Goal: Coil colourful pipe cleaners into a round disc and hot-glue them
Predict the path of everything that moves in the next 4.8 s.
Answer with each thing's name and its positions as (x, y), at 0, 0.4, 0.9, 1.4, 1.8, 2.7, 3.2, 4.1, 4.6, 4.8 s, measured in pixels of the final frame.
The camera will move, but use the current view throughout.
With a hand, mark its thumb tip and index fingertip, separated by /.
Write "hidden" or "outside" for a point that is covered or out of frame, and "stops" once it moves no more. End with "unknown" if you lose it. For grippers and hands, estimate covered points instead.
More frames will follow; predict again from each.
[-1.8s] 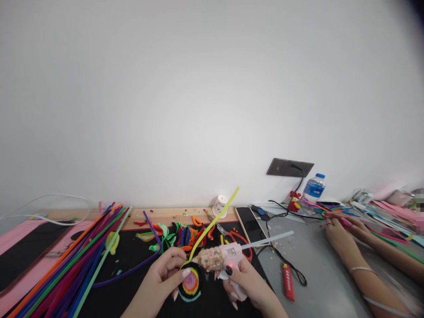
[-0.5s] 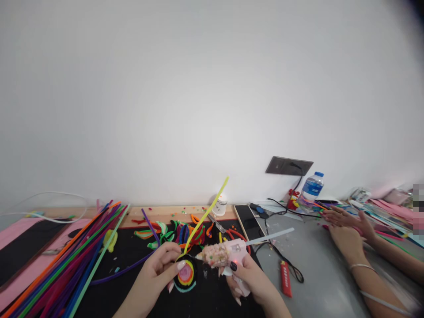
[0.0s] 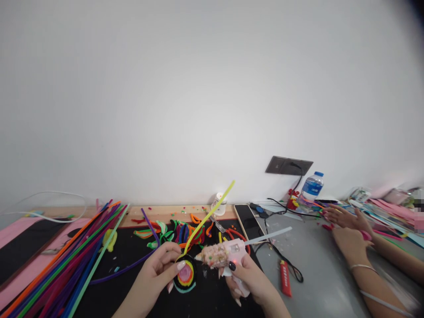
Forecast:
multicoloured pipe cleaner disc with yellow tail: (185, 274) (186, 277) (187, 278) (185, 273) (184, 271) (182, 266) (182, 268) (186, 284) (188, 292) (188, 293)
left hand: (184, 260)/(180, 254) (187, 262)/(183, 258) (187, 264)/(183, 259) (185, 260)/(181, 256) (184, 257)/(179, 252) (184, 252)/(176, 246) (184, 255)/(177, 248) (189, 266)/(184, 262) (192, 273)/(187, 269) (192, 276)/(186, 270)

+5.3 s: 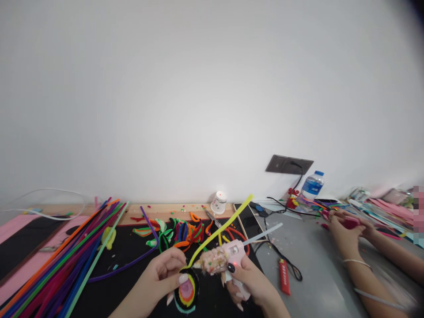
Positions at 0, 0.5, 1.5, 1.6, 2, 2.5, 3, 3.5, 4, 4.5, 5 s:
multicoloured pipe cleaner disc with yellow tail: (187, 291) (185, 287) (178, 262) (179, 261) (179, 261) (179, 260) (180, 259) (179, 260) (178, 257) (177, 253) (177, 253)
left hand: (191, 273)/(184, 268) (189, 271)/(183, 266) (179, 248)/(173, 242) (178, 248)/(172, 242) (179, 250)/(174, 243) (179, 249)/(174, 242) (179, 251)/(173, 243) (179, 250)/(173, 241) (178, 248)/(171, 240) stops
right hand: (229, 264)/(225, 266) (231, 265)/(225, 264) (229, 267)/(225, 269) (228, 267)/(224, 270) (226, 267)/(223, 266) (225, 264)/(223, 266) (225, 264)/(223, 267) (225, 264)/(224, 270) (224, 267)/(222, 268) (221, 268)/(218, 265) (219, 270)/(220, 274)

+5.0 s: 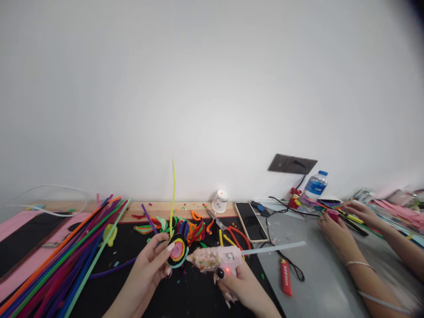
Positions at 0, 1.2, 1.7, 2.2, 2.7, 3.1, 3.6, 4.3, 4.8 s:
multicoloured pipe cleaner disc with yellow tail: (177, 251) (176, 250) (177, 251) (177, 252) (178, 253) (178, 254) (179, 255) (193, 291) (188, 267)
pink hot glue gun: (219, 259) (219, 259) (221, 256) (223, 253) (260, 236) (279, 228) (282, 237) (279, 242) (279, 242)
left hand: (176, 244)/(169, 237) (174, 245)/(169, 237) (175, 245)/(170, 238) (176, 246)/(171, 239) (177, 247)/(168, 240) (178, 247)/(169, 240) (178, 249)/(170, 241) (196, 274)/(191, 270) (183, 256)/(180, 251)
right hand: (219, 270)/(220, 273) (219, 270)/(219, 273) (221, 265)/(221, 268) (222, 262)/(221, 262) unknown

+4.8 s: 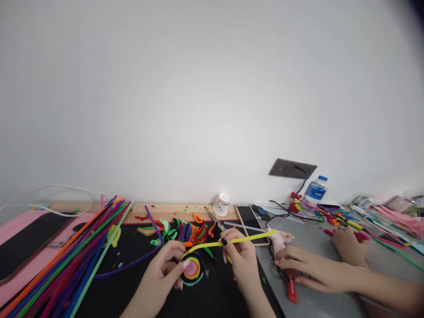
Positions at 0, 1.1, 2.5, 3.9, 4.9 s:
multicoloured pipe cleaner disc with yellow tail: (192, 269) (186, 258) (183, 252) (180, 247) (180, 245)
left hand: (188, 258)/(184, 253) (183, 249)/(181, 242) (181, 245)/(176, 236) stops
right hand: (223, 237)/(224, 246) (217, 241)/(220, 251) (206, 255)/(208, 265) (202, 262)/(193, 261) (201, 262)/(195, 263)

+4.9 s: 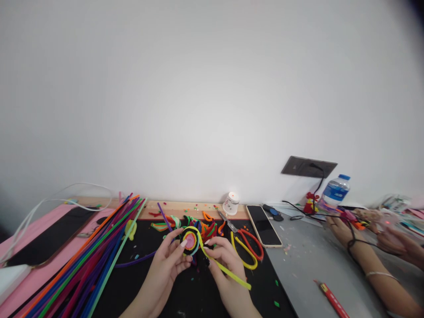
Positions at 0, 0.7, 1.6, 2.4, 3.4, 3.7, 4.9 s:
multicoloured pipe cleaner disc with yellow tail: (190, 241) (191, 241) (195, 248) (198, 252) (198, 260) stops
left hand: (189, 241)/(183, 231) (192, 242)/(184, 232) (200, 247)/(190, 235) (202, 251)/(194, 238) (198, 253)/(198, 245) (198, 253)/(197, 247) (202, 254)/(199, 240)
right hand: (211, 259)/(205, 259) (208, 262)/(200, 258) (210, 254)/(210, 256) stops

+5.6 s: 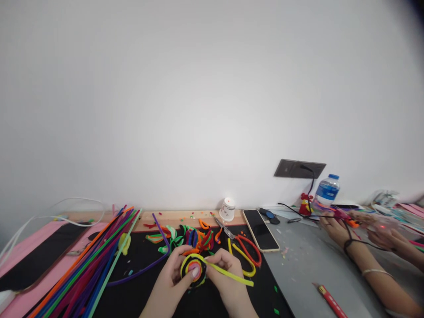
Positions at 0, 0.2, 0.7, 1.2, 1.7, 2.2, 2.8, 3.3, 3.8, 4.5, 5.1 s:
multicoloured pipe cleaner disc with yellow tail: (193, 270) (196, 265) (198, 262) (197, 265) (193, 272) (194, 275) (200, 294) (193, 273) (193, 275) (192, 273) (198, 284)
pink hot glue gun: (375, 222) (375, 222) (375, 222) (375, 222) (375, 222) (375, 222) (375, 222) (375, 222) (339, 236) (280, 260) (252, 279)
left hand: (199, 265)/(194, 250) (199, 268)/(192, 249) (199, 271)/(192, 248) (201, 273)/(194, 247) (194, 264)/(195, 257) (195, 267)/(195, 265) (202, 287)/(203, 281) (194, 262)/(190, 257) (197, 264)/(191, 257) (194, 262)/(190, 256) (202, 272)/(196, 264)
right hand: (203, 264)/(210, 267) (206, 260)/(213, 264) (209, 257)/(214, 260) (206, 259)/(213, 262) (202, 266)/(209, 266) (205, 261)/(210, 262) (211, 253)/(218, 263) (249, 243)/(244, 239) unknown

